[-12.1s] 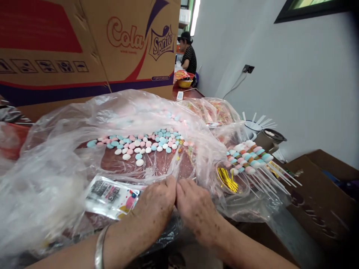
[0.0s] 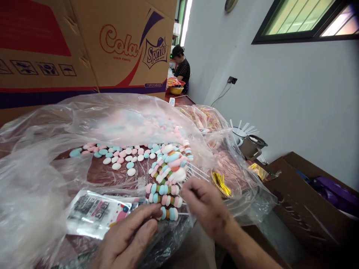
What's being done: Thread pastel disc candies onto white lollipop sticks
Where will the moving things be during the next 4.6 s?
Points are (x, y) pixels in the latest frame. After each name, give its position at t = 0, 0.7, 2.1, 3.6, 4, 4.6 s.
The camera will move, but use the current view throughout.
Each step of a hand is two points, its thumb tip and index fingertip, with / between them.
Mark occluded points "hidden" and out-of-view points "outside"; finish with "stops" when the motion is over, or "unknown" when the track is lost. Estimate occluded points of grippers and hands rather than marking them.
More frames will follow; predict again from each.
single pastel candy skewer: hidden (148, 200) (158, 238) hidden hidden hidden
left hand: (158, 222)/(164, 207) (161, 223)/(158, 231) (143, 264)/outside (108, 220)/(111, 214) (115, 210)/(117, 213) (105, 201)/(108, 212)
right hand: (186, 188)/(187, 199) (210, 194)/(202, 184) (179, 224)/(168, 213) (185, 198)/(182, 202) (180, 192)/(181, 198) (176, 196)/(175, 188)

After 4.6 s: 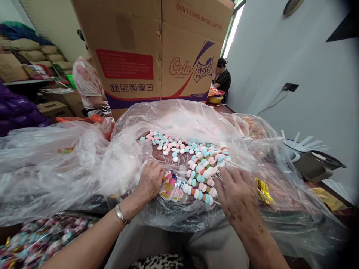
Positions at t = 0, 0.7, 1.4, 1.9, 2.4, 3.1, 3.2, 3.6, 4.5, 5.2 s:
clear printed candy wrapper: hidden (183, 200) (187, 204) (191, 203) (187, 200) (183, 207) (182, 205) (183, 201) (176, 197) (168, 198)
left hand: (163, 169)/(163, 177) (185, 200)/(185, 204) (188, 202)/(180, 217) (187, 207)/(179, 224) (180, 199)/(183, 210) (178, 204)/(180, 213) (177, 205)/(181, 211) (177, 205)/(183, 204) (169, 199)/(177, 199) (164, 198)/(170, 201)
right hand: (216, 177)/(215, 173) (196, 200)/(190, 205) (198, 201)/(195, 207) (199, 203)/(202, 215) (208, 193)/(206, 189) (196, 198)/(192, 206) (194, 199)/(191, 204) (190, 203)/(188, 208) (220, 179)/(216, 181) (226, 197)/(217, 199)

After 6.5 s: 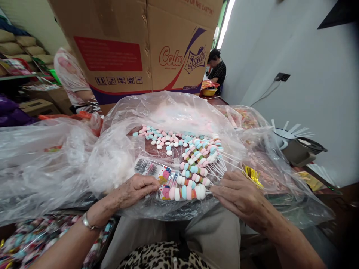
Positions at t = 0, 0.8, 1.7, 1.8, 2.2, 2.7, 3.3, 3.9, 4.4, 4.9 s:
clear printed candy wrapper: (161, 192) (164, 191) (165, 197) (164, 196) (159, 201) (161, 207) (160, 193) (161, 194) (161, 194) (164, 197)
left hand: (158, 186)/(155, 196) (158, 189)/(157, 195) (159, 192)/(162, 199) (159, 191)/(160, 200) (155, 197)/(157, 203) (160, 205)/(156, 214) (157, 186)/(158, 191) (158, 193)/(159, 198) (159, 192)/(160, 197) (161, 192)/(160, 200)
right hand: (215, 192)/(212, 199) (217, 188)/(215, 196) (215, 189)/(212, 196) (215, 188)/(212, 196) (215, 190)/(211, 198) (213, 189)/(210, 198) (210, 197)/(207, 208) (224, 192)/(218, 199) (217, 194)/(212, 198) (211, 194)/(208, 202)

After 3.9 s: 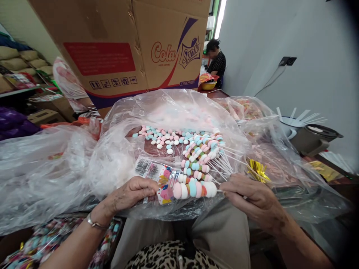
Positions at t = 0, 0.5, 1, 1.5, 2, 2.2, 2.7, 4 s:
single pastel candy skewer: (195, 190) (190, 190) (187, 194) (182, 200) (180, 204) (178, 206) (173, 207) (172, 203)
clear printed candy wrapper: (162, 194) (161, 194) (164, 197) (167, 203) (162, 205) (164, 204) (166, 209) (171, 203)
left hand: (158, 193)/(160, 198) (159, 192)/(161, 197) (161, 192)/(161, 200) (173, 212)/(171, 209) (176, 226)/(177, 209) (178, 226)/(181, 202) (172, 229)/(169, 215) (179, 228)/(175, 209)
right hand: (226, 189)/(220, 196) (219, 191)/(213, 195) (213, 192)/(210, 200) (208, 195)/(206, 202) (205, 201)/(205, 213) (199, 206)/(202, 218) (191, 207)/(192, 215) (185, 201)/(190, 210)

